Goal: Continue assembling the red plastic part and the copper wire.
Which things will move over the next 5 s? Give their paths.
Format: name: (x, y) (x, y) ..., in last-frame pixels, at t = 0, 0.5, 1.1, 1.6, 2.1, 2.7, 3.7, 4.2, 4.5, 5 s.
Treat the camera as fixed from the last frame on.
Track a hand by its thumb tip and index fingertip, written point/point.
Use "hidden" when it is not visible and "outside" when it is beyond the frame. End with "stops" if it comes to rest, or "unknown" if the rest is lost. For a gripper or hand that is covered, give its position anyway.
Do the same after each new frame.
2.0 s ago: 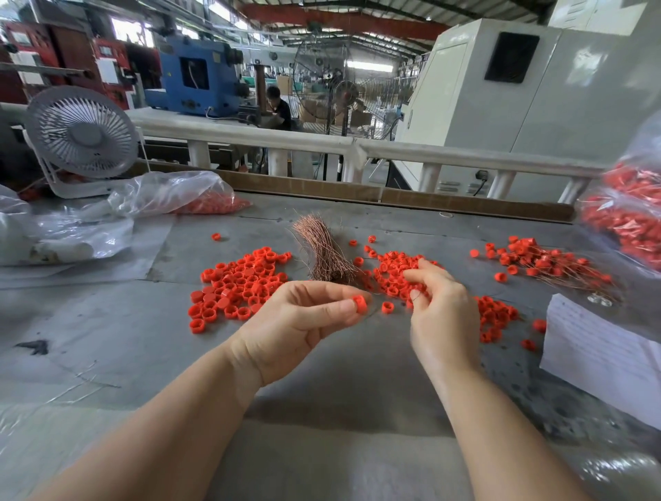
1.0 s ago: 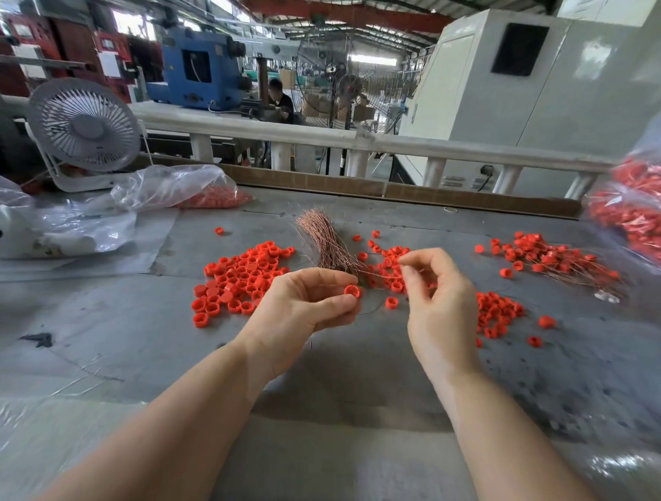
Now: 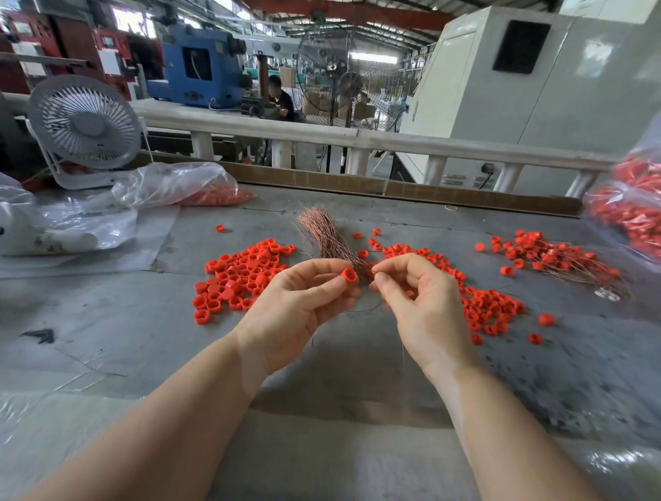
thin copper wire strand: (376, 293) (370, 293) (376, 298) (378, 306) (377, 312) (372, 310) (374, 309) stops
right hand: (373, 273)/(370, 273) (365, 275)/(361, 276) (364, 279)/(357, 281) (359, 282)/(358, 279) stops

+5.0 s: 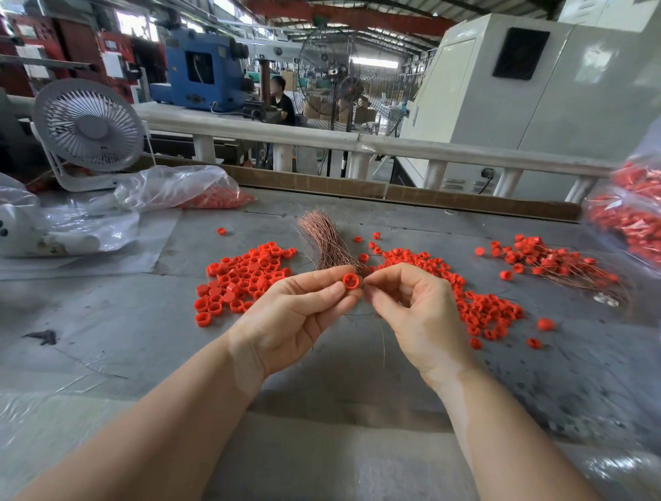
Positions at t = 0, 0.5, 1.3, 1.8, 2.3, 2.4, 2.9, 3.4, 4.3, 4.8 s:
thin copper wire strand: (378, 312) (377, 319) (360, 346) (363, 348) (365, 347) (365, 352) (368, 348) (369, 343) (369, 343) (365, 351)
small red plastic plug: hidden hidden hidden hidden (411, 305) (411, 305) (388, 284) (368, 288) (364, 279) (357, 281)
left hand: (342, 293)/(358, 272) (345, 292)/(360, 273) (334, 292)/(341, 279) (339, 293)/(347, 280) (340, 294)/(350, 281) (341, 294)/(352, 282) (342, 294)/(355, 277) stops
right hand: (359, 288)/(360, 286) (353, 291)/(359, 286) (424, 290)/(409, 283) (438, 309)/(430, 283) (432, 307)/(410, 283) (419, 303)/(406, 289) (390, 285)/(383, 284) (372, 289)/(367, 282) (362, 284)/(363, 281) (354, 285)/(355, 277)

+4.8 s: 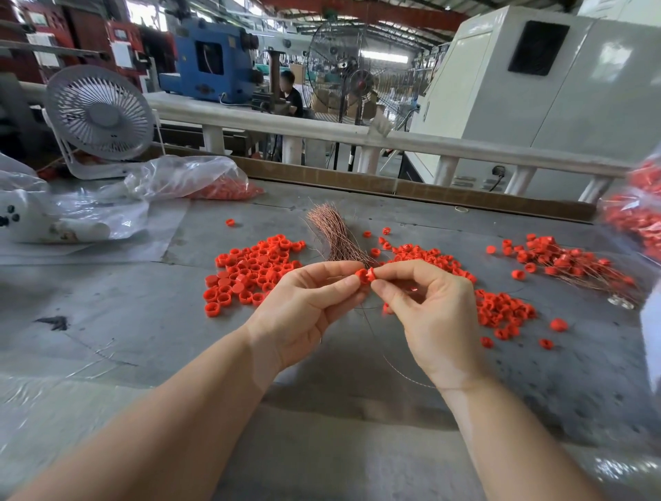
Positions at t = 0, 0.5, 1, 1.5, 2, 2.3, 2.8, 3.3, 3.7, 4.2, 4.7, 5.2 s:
red plastic cap: (362, 276) (363, 276) (363, 277) (365, 277) (365, 277) (365, 278) (363, 274) (359, 274) (360, 279) (360, 280) (358, 281) (373, 306)
thin copper wire strand: (378, 346) (379, 350) (380, 349) (382, 349) (386, 346) (387, 347) (394, 355) (386, 402) (393, 408) (391, 341) (371, 310) (384, 308)
small red plastic plug: (371, 275) (370, 276) (369, 277) (371, 277) (370, 277) (371, 278) (372, 274) (395, 276) (390, 305) stops
left hand: (357, 284)/(367, 270) (357, 284)/(367, 270) (359, 285)/(370, 271) (361, 285)/(370, 271) (363, 286)/(368, 269) (363, 285)/(369, 268) (359, 283)/(367, 267) (354, 281)/(362, 269) (355, 284)/(359, 274) (358, 284)/(360, 275) (358, 284)/(360, 271) (374, 310)/(382, 304)
right hand: (368, 279)/(370, 270) (369, 281)/(368, 271) (369, 282)/(365, 279) (371, 283)/(368, 279) (370, 284)/(368, 280) (372, 284)/(369, 280) (373, 278)/(370, 273) (398, 278)/(394, 280) (391, 299)/(390, 298) (388, 289)/(388, 310) (375, 311)/(376, 312) (384, 285)/(383, 280)

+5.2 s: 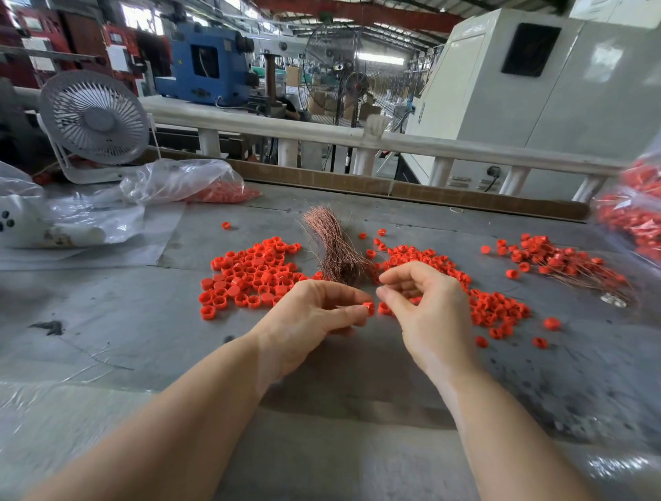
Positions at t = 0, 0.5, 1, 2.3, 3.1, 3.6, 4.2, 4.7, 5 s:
red plastic cap: (368, 308) (358, 296) (354, 288) (357, 289) (358, 292) (347, 289) (345, 287) (352, 277) (354, 276)
thin copper wire strand: (378, 310) (370, 336) (364, 312) (368, 299) (361, 295) (353, 291) (361, 289) (367, 281) (366, 278)
left hand: (369, 311)/(376, 305) (357, 298)/(364, 291) (354, 291)/(359, 281) (361, 298)/(364, 283) (356, 292)/(362, 286) (344, 281)/(350, 273) (346, 279)/(347, 273) (347, 287)/(358, 268) (349, 286)/(359, 269)
right hand: (378, 287)/(377, 282) (376, 299)/(372, 298) (365, 313)/(364, 317) (365, 294)/(363, 277) (355, 298)/(358, 288) (351, 293)/(351, 297) (363, 292)/(363, 299) (373, 282)/(371, 287) (371, 279)/(370, 286)

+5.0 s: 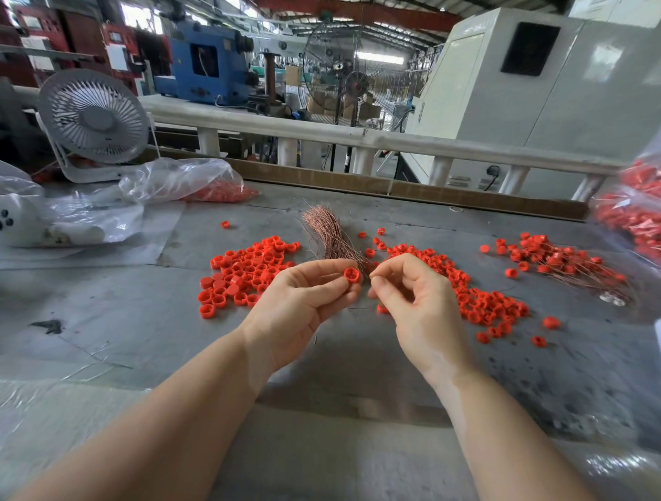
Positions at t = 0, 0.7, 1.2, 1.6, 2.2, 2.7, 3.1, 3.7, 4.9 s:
thin copper wire strand: (365, 277) (365, 283) (363, 284) (362, 286) (361, 290) (366, 283) stops
right hand: (370, 277)/(369, 284) (363, 283)/(363, 290) (363, 285)/(359, 294) (365, 285)/(362, 293) (366, 288)/(359, 293) (369, 282)/(367, 289) (368, 282)/(365, 288) (371, 278)/(365, 285) (372, 282)/(370, 288)

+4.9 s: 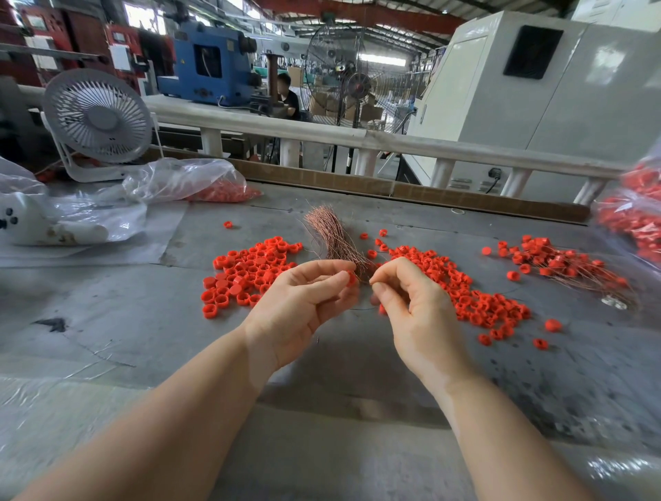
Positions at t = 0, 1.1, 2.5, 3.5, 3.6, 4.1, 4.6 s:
red plastic cap: (351, 279) (343, 282) (340, 283) (337, 279) (337, 280) (349, 273) (354, 274)
left hand: (347, 278)/(356, 268) (349, 278)/(357, 280) (352, 286)/(359, 287) (353, 280)/(360, 285) (353, 280)/(359, 283) (346, 276)/(354, 262) (348, 282)/(365, 263)

